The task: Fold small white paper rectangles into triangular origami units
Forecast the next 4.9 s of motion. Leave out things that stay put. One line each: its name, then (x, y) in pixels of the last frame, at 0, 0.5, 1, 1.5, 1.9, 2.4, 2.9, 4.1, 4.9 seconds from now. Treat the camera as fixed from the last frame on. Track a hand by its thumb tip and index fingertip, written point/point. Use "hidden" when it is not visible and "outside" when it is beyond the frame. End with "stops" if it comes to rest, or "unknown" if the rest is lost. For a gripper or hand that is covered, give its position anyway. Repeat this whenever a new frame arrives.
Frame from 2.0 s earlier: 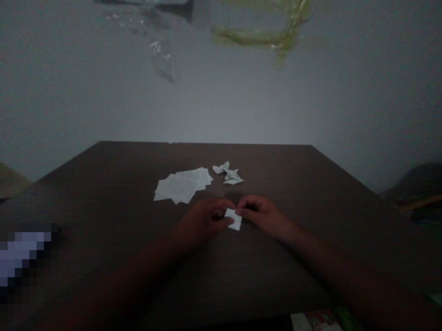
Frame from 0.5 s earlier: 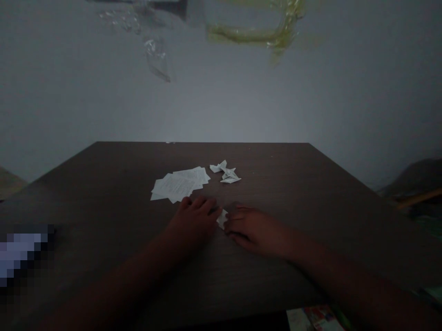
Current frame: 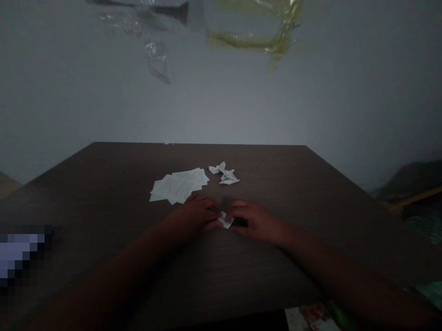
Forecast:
folded white paper origami piece: (225, 221) (224, 221) (227, 214) (226, 205) (226, 207) (230, 207) (230, 210) (230, 210) (227, 200)
left hand: (216, 222)/(220, 223) (216, 219)/(219, 225) (222, 215)/(224, 216) (218, 205)/(218, 210) (217, 204)/(215, 209) (224, 207)/(214, 213) (224, 208)/(214, 214) (223, 213)/(216, 207) (219, 205)/(221, 206)
right hand: (229, 228)/(224, 227) (226, 229)/(224, 227) (228, 211)/(229, 214) (227, 206)/(230, 207) (229, 206)/(233, 207) (231, 205)/(241, 208) (231, 205)/(242, 208) (229, 209)/(242, 205) (231, 206)/(233, 204)

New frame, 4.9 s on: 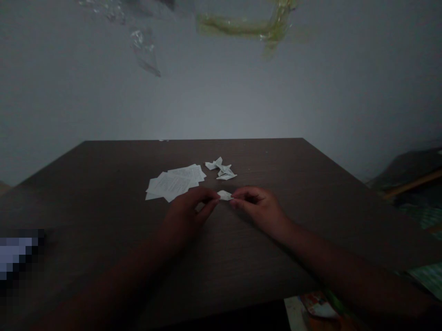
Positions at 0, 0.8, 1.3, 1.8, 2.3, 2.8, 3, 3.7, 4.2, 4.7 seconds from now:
folded white paper origami piece: (224, 196) (228, 195) (227, 200) (228, 201) (227, 206) (227, 201) (224, 200) (225, 203) (227, 198) (232, 204)
left hand: (216, 201)/(218, 202) (219, 203)/(215, 207) (220, 204)/(211, 211) (221, 207)/(212, 212) (226, 210)/(223, 213) (225, 207)/(223, 209) (220, 206)/(220, 206) (222, 212)/(230, 204) (228, 209)/(223, 199) (227, 211)/(235, 202)
right hand: (228, 201)/(230, 199) (230, 204)/(234, 203) (227, 205)/(237, 205) (227, 205)/(248, 202) (224, 215)/(229, 202) (225, 206)/(231, 199) (227, 202)/(229, 196) (225, 205)/(227, 200) (226, 204)/(225, 195) (231, 208)/(228, 206)

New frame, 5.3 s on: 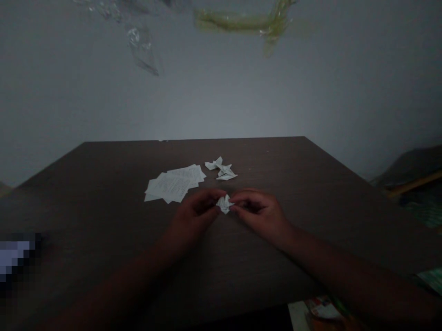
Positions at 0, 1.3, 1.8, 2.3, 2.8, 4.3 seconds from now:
folded white paper origami piece: (225, 204) (229, 199) (225, 212) (229, 216) (231, 213) (225, 197)
left hand: (229, 207)/(226, 197) (213, 193)/(206, 192) (230, 212)/(226, 221) (232, 206)/(217, 226) (233, 212)/(228, 224) (218, 196)/(210, 202)
right hand: (229, 208)/(226, 204) (226, 205)/(239, 209) (222, 220)/(229, 230) (225, 219)/(238, 231) (225, 211)/(238, 229) (233, 194)/(239, 196)

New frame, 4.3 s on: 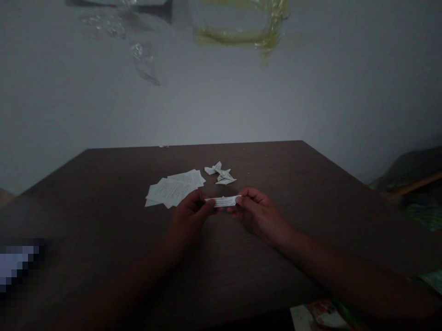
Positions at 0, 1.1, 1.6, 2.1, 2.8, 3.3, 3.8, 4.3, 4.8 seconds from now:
folded white paper origami piece: (224, 201) (224, 211) (225, 208) (224, 213) (236, 182) stops
white printed paper rectangle: hidden hidden hidden hidden hidden hidden (219, 204) (227, 206) (230, 213)
pile of white printed paper sheets: (174, 188) (174, 188) (174, 188) (174, 188) (178, 186) (185, 192) (176, 195) (172, 185) (170, 185)
left hand: (217, 201)/(210, 207) (227, 215)/(221, 219) (220, 210)/(222, 209) unknown
right hand: (232, 198)/(237, 200) (225, 215)/(231, 206) (228, 204)/(227, 202) (231, 213)/(231, 212) (230, 205)/(227, 194) (231, 205)/(228, 202) (224, 221)/(223, 213) (237, 205)/(236, 193) (232, 200)/(238, 192)

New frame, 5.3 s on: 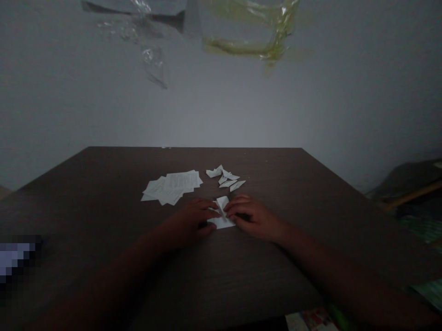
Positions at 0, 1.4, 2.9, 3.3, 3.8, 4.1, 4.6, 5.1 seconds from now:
left hand: (211, 227)/(222, 219) (211, 224)/(219, 221) (201, 221)/(215, 221) (202, 220)/(217, 222) (211, 217)/(215, 218) (214, 221)/(219, 215) stops
right hand: (229, 219)/(226, 224) (226, 231)/(219, 232) (222, 227)/(214, 221) (222, 227)/(214, 222) (223, 228)/(214, 224) (223, 228)/(217, 225) (229, 211)/(226, 211) (231, 230)/(231, 223)

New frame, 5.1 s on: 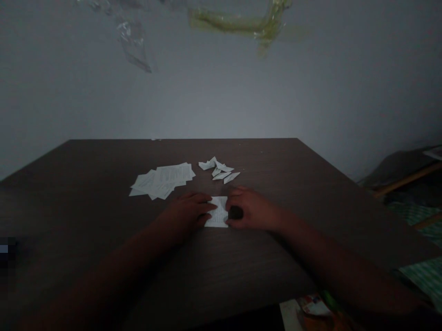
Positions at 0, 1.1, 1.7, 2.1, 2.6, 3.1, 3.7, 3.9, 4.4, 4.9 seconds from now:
left hand: (207, 214)/(217, 209) (214, 221)/(219, 206) (213, 220)/(219, 204) (214, 221)/(219, 204) (213, 222)/(218, 205) (212, 220)/(219, 204) (210, 222)/(218, 213) (209, 221)/(216, 213) (208, 221)/(223, 219) (200, 218)/(209, 216)
right hand: (226, 223)/(226, 216) (230, 199)/(230, 198) (229, 228)/(233, 225) (231, 208)/(234, 209) (231, 213)/(235, 213) (231, 233)/(236, 231) (228, 209)/(230, 207) (228, 207)/(232, 207) (223, 221)/(221, 224) (222, 225)/(215, 224)

